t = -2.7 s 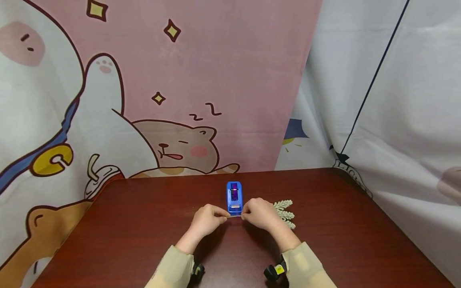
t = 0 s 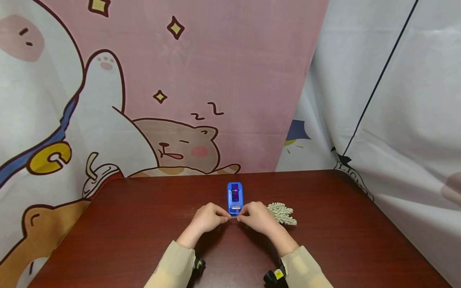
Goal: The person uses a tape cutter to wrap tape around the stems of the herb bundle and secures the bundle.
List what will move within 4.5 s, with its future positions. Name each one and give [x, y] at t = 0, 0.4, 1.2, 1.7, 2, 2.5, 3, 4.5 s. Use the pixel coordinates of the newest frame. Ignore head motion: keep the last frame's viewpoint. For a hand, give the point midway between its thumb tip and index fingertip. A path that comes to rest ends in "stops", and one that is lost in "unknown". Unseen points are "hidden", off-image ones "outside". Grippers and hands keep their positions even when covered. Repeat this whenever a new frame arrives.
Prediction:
left hand: [234, 220] [233, 219] [233, 217] [233, 217] [233, 218] [229, 211] [233, 194] [237, 190]

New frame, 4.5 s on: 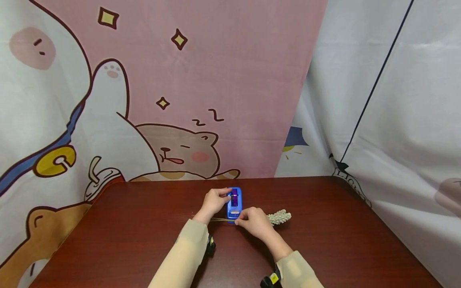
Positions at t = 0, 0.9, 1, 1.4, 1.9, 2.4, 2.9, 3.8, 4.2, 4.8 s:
left hand: [236, 194] [236, 194] [236, 193] [234, 193] [235, 212] [234, 216] stops
right hand: [242, 224] [242, 224] [243, 223] [245, 219] [246, 216] [246, 216] [246, 213] [244, 220] [243, 217] [243, 213]

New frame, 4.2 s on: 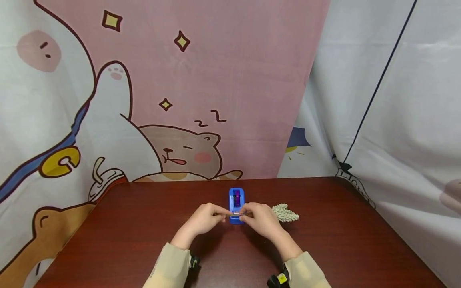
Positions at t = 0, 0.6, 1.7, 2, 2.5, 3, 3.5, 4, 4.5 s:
herb bundle with pale green heads and thin stems: [284, 214] [284, 215] [286, 213] [289, 213] [292, 225] [293, 230] [291, 233] stops
left hand: [233, 216] [234, 216] [232, 215] [227, 218] [223, 226] [225, 237] [223, 241] [224, 242] [220, 245]
right hand: [245, 218] [246, 213] [246, 214] [249, 216] [251, 225] [253, 234] [251, 240] stops

